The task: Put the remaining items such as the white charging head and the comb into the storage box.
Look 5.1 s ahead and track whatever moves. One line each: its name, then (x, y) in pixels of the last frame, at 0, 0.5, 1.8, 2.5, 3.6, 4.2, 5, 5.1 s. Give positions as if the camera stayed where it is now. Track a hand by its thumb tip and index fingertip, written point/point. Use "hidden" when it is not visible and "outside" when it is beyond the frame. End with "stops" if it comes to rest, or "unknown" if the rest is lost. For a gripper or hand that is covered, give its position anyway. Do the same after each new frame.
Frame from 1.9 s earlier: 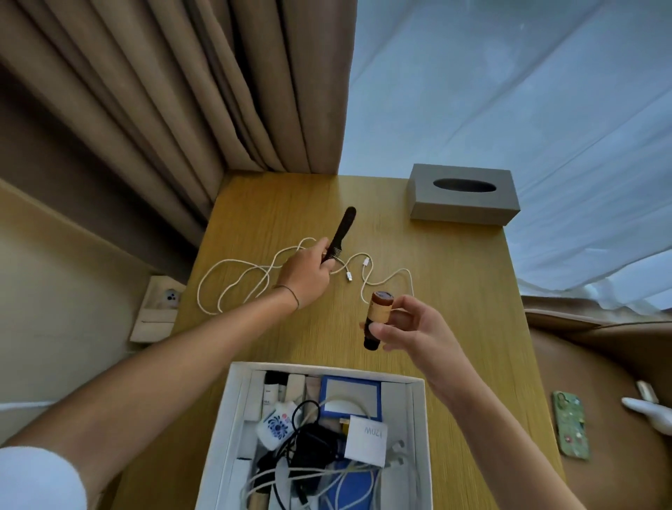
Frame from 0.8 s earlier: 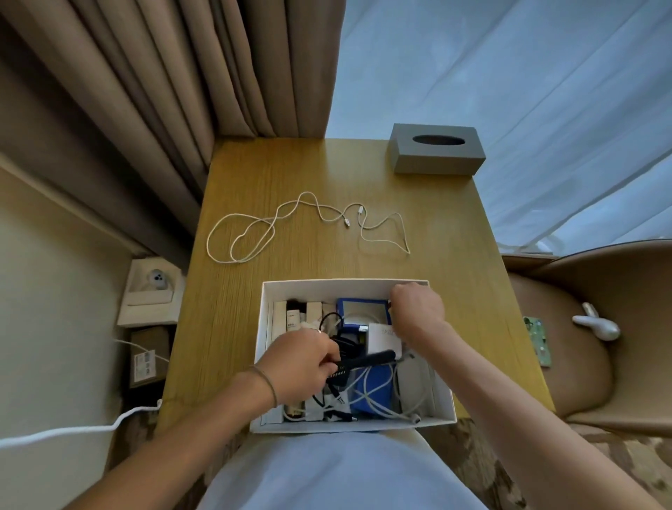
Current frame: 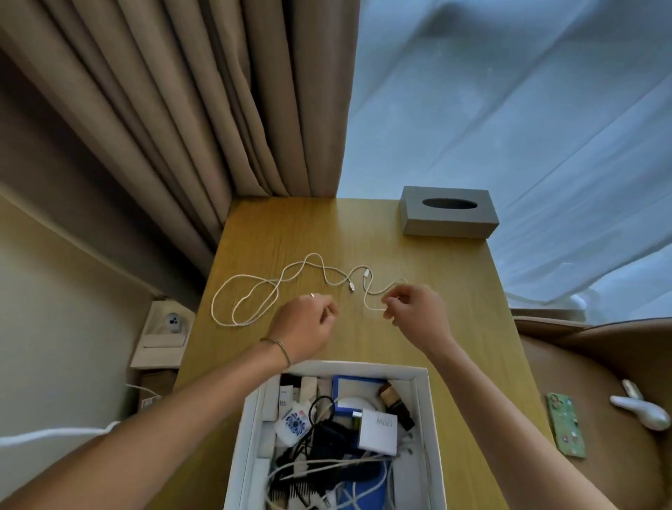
white charging cable: (297, 276) (311, 262) (255, 305) (305, 349) (247, 302) (288, 360) (218, 291) (235, 302)
left hand: (329, 313)/(336, 313) (288, 282)/(278, 272) (231, 208)/(252, 230) (329, 371)/(313, 371) (254, 278)/(257, 303) (322, 377)/(299, 380) (236, 263)/(253, 291) (257, 279)/(264, 310)
right hand: (389, 298)/(380, 302) (350, 273)/(343, 276) (247, 320)/(240, 273) (299, 324)/(315, 357) (263, 398)/(280, 398) (297, 365)/(301, 377) (282, 357)/(290, 398) (298, 348)/(300, 385)

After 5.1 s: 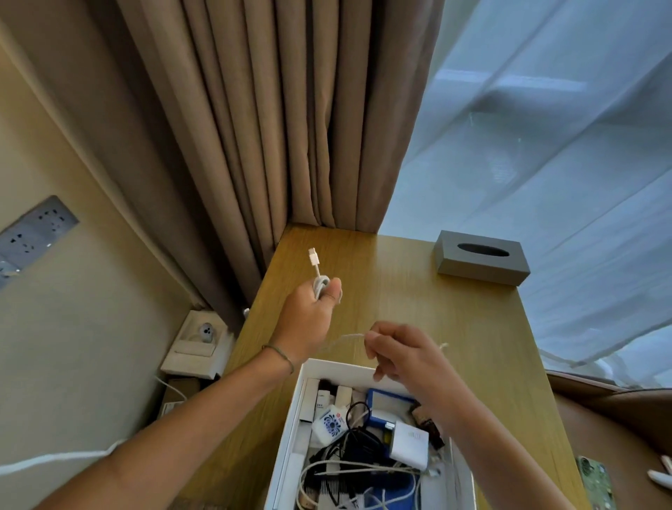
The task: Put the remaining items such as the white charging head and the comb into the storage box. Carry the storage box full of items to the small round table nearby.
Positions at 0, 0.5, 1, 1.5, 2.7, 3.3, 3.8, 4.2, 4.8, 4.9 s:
small tan cosmetic bottle with black cap: (427, 425) (427, 425) (427, 425) (427, 425) (425, 422) outside stops
white charging cable: (321, 289) (344, 310) (318, 302) (361, 372) (368, 469) outside stops
white storage box: (370, 450) (370, 450) (370, 450) (370, 450) (370, 450) (376, 453) (397, 432) (408, 447) outside outside
left hand: (337, 276)/(337, 303) (362, 297)/(383, 315) (334, 286)/(338, 317) (382, 374)/(364, 397) (380, 446)/(364, 395) (295, 411)/(278, 441) (321, 381)/(304, 408) (341, 368)/(319, 388) (439, 485)/(399, 487) outside
right hand: (365, 334)/(367, 361) (387, 303)/(384, 330) (359, 364)/(362, 390) (373, 347)/(380, 370) (428, 422)/(418, 427) (456, 456)/(477, 494) (484, 460)/(499, 490) outside outside outside

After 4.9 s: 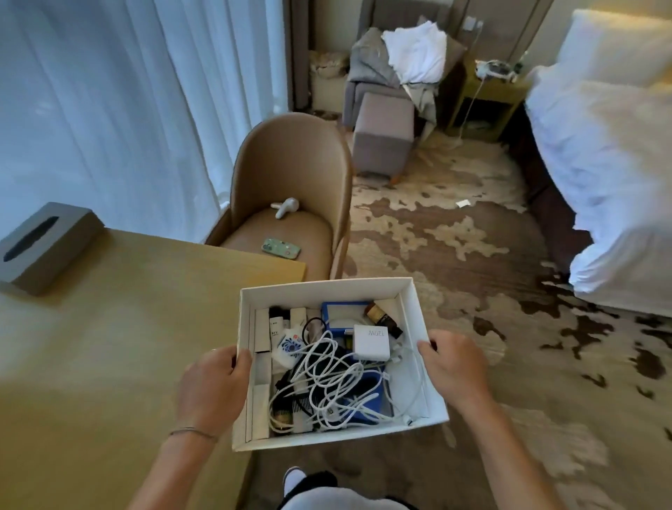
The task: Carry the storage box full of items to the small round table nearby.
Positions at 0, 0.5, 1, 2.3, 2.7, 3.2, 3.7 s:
white storage box: (336, 362) (591, 464) outside hidden hidden outside outside
left hand: (242, 347)/(233, 383) (466, 382)/(453, 410) outside outside outside outside outside
right hand: (422, 341)/(433, 363) outside outside unknown

